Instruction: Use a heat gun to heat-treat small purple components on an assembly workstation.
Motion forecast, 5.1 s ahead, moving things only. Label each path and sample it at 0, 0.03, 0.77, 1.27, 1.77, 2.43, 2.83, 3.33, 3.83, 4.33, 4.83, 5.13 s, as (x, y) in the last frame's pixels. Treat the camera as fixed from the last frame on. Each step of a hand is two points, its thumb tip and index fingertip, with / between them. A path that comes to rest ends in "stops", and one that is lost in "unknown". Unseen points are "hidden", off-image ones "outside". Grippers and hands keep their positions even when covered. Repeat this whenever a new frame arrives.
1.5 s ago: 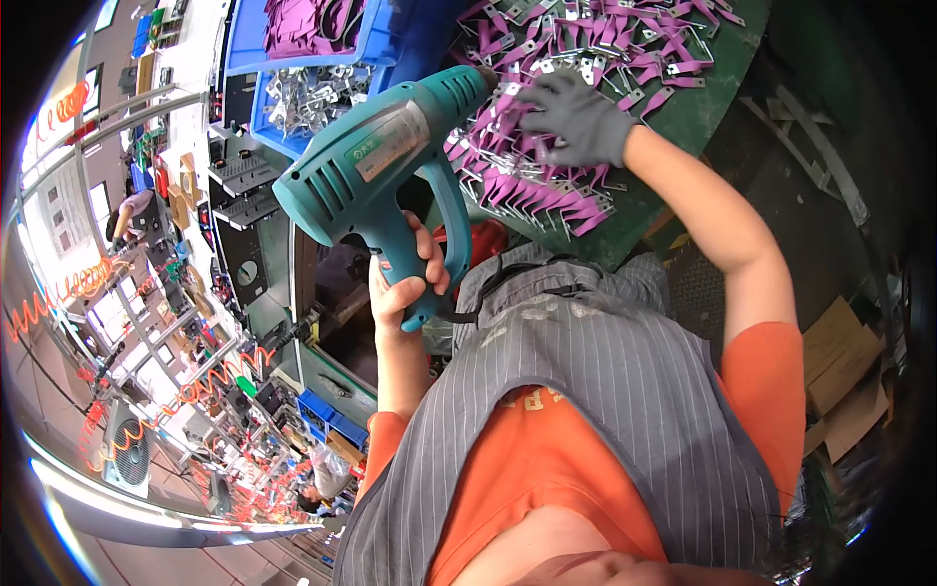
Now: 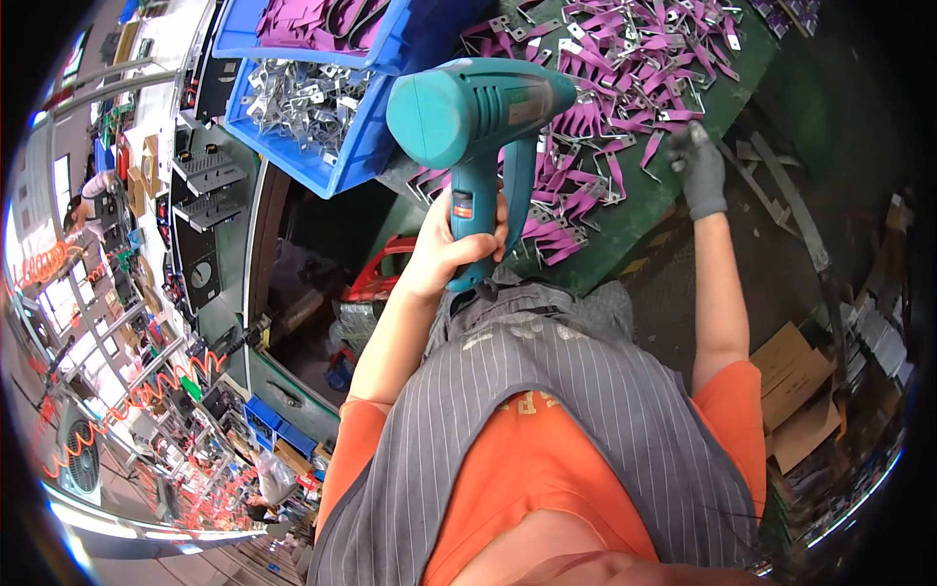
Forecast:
teal heat gun: (477, 126) (482, 124) (520, 132) (510, 106) (518, 65) (553, 62) (472, 89) (431, 103) (435, 99) (455, 91) (443, 110) (431, 132)
left hand: (496, 246)/(499, 185) (502, 243)/(504, 183) (521, 253)/(525, 196) (526, 233)/(528, 175) (539, 181)/(535, 127) (564, 185)/(568, 129) (492, 208)/(488, 156) (466, 210)/(455, 156) (471, 208)/(461, 153) (481, 203)/(476, 149) (472, 226)/(466, 170) (455, 250)/(452, 192)
right hand: (701, 124)/(683, 127) (697, 132)/(679, 137) (702, 145)/(682, 152) (716, 153)/(698, 162) unknown

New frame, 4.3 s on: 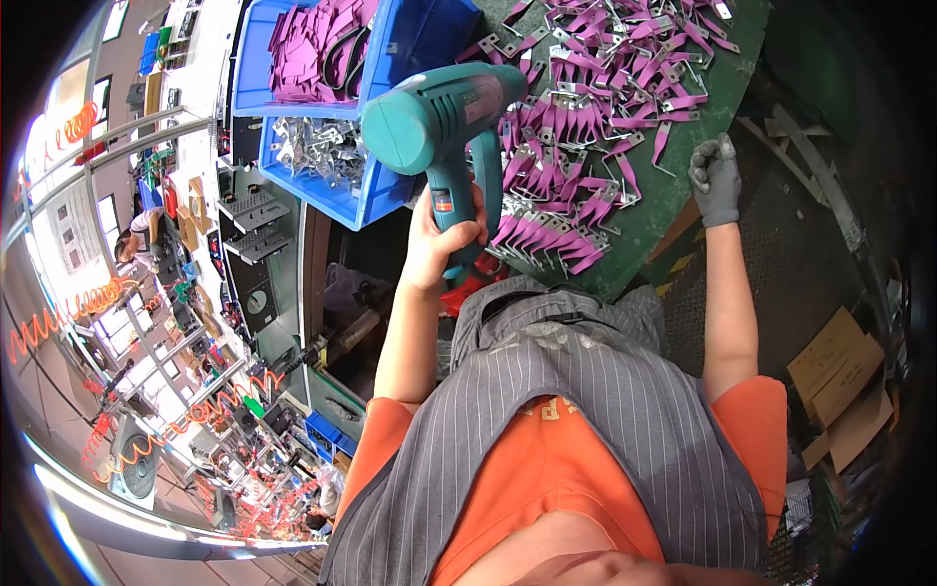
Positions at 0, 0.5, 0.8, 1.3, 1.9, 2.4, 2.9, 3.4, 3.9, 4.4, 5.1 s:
teal heat gun: (442, 127) (434, 148) (427, 170) (425, 183) (422, 199) (428, 210) (457, 199) (583, 223) (646, 239) (615, 249) (568, 251)
left hand: (481, 229)/(474, 177) (475, 251)/(466, 199) (462, 274)/(456, 221) unknown
right hand: (729, 136)/(711, 147) (729, 136)/(711, 147) (728, 134)/(710, 145) (726, 130)/(708, 140) (542, 149)/(524, 115) (645, 95)/(638, 68) (629, 110)/(620, 93) (578, 301)/(569, 258) (655, 303)/(633, 267) (615, 303)/(604, 274) (572, 313)/(565, 283)

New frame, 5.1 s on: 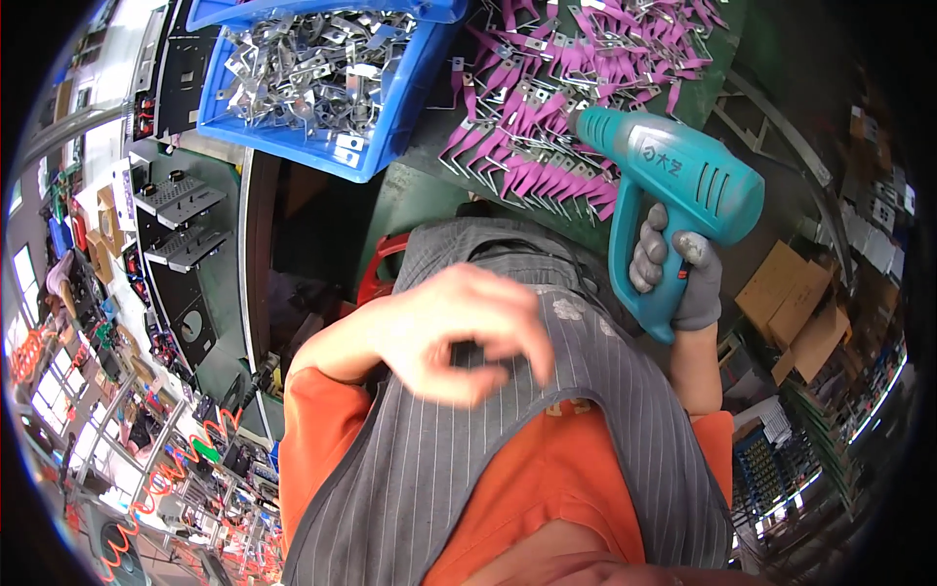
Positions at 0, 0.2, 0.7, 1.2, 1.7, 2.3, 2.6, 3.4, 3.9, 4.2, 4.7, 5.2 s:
teal heat gun: (671, 179) (662, 171) (645, 160) (638, 62) (587, 5) outside outside (622, 5) (582, 27) (590, 48) (562, 54) (582, 75)
left hand: (502, 376)/(533, 376) (486, 309)/(500, 292) (405, 372)/(404, 364) (409, 367)/(419, 354) (418, 364)/(425, 353) (413, 367)/(422, 352) (414, 365)/(422, 350) (419, 361)/(424, 348) stops
right hand: (692, 238)/(661, 214) (679, 231)/(649, 209) (673, 221)/(641, 200) (670, 111)/(635, 96) (612, 37)/(585, 38) outside/(576, 5) (619, 1)/(585, 3) (644, 28)/(613, 28) (613, 59)/(581, 61) (616, 86)/(589, 84) (593, 92)/(565, 90) (611, 118)/(583, 113)

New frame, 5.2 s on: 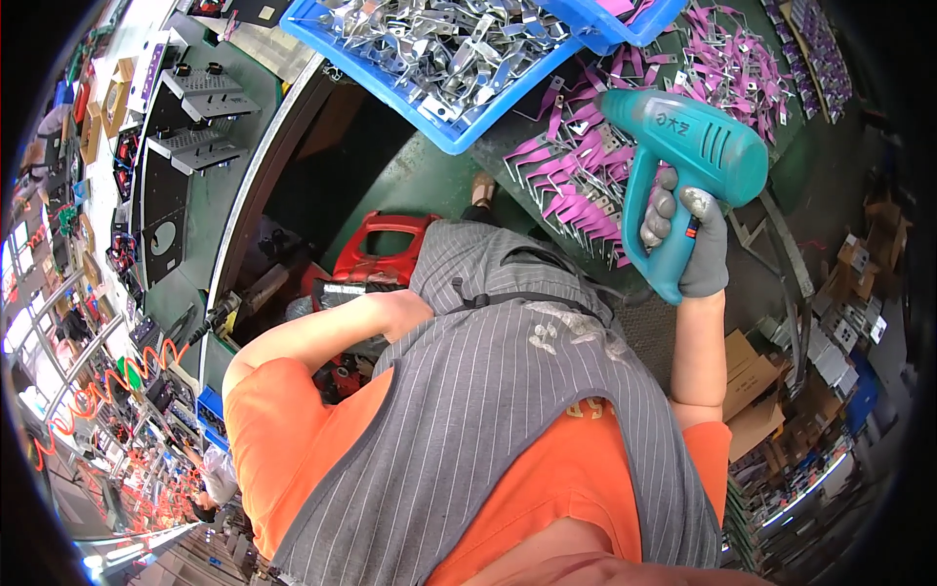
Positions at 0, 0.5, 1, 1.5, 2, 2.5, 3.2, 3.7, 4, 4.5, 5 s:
teal heat gun: (684, 149) (698, 171) (732, 122) (733, 169) (735, 167) (724, 177) (729, 252) (686, 221) (688, 222) (711, 247) (704, 245)
left hand: (409, 343)/(416, 337) (406, 344)/(415, 332) (402, 347)/(413, 335) (406, 340)/(420, 328) (413, 342)/(423, 330) (415, 338)/(421, 330) (585, 186)/(600, 179) (528, 276)/(537, 271) (525, 262)/(536, 254) (589, 200)/(617, 191) (531, 160)/(558, 141)
right hand: (693, 193)/(669, 178) (706, 218)/(684, 201) (732, 153)/(711, 137) (733, 208)/(714, 191) (732, 206)/(712, 188) (725, 224)/(703, 204) (723, 297)/(705, 272) (692, 267)/(670, 249) (698, 273)/(675, 249) (707, 290)/(690, 267) (701, 293)/(683, 268)

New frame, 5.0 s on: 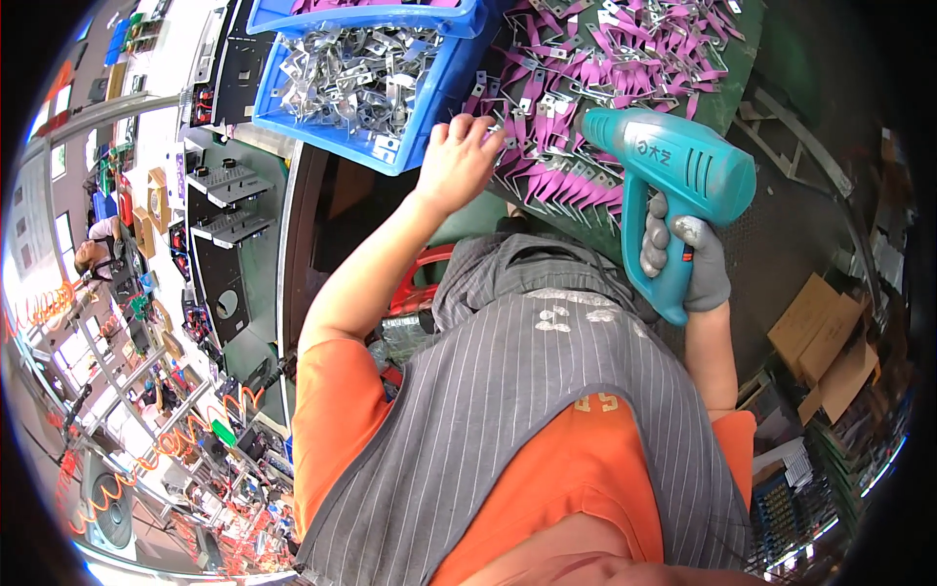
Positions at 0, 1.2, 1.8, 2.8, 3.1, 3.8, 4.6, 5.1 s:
teal heat gun: (671, 170) (651, 161) (684, 188) (724, 202) (719, 226) (714, 257) (756, 183) (762, 151)
left hand: (490, 158)/(506, 131) (525, 263)/(514, 267) (530, 249)/(514, 254) (436, 316)/(427, 313) (447, 370)/(453, 355) (447, 367)/(455, 352) (439, 368)/(449, 354) (448, 369)/(460, 354)
right hand: (686, 224)/(659, 205) (664, 213)/(643, 197) (683, 250)/(666, 225) (735, 255)/(712, 234) (730, 280)/(709, 261) (725, 309)/(706, 289) (757, 231)/(742, 211) (768, 194)/(753, 177)

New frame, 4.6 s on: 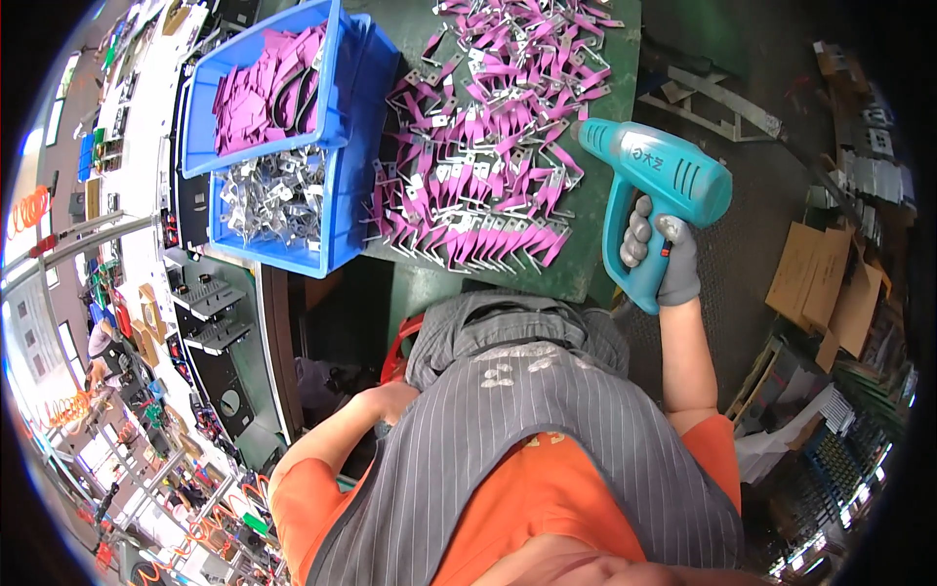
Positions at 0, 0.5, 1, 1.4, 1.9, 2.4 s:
teal heat gun: (653, 174) (648, 139) (645, 86) (614, 100) (614, 133) (610, 161)
left hand: (417, 431)/(426, 416) (424, 430)/(435, 414) (434, 432)/(434, 418) (435, 432)/(444, 414) (451, 438)/(457, 421) (492, 461)/(488, 448)
right hand: (667, 222)/(648, 209) (667, 180)/(648, 169) (667, 118)/(644, 113) (648, 135)/(621, 130) (657, 189)/(616, 168) (652, 252)/(597, 204)

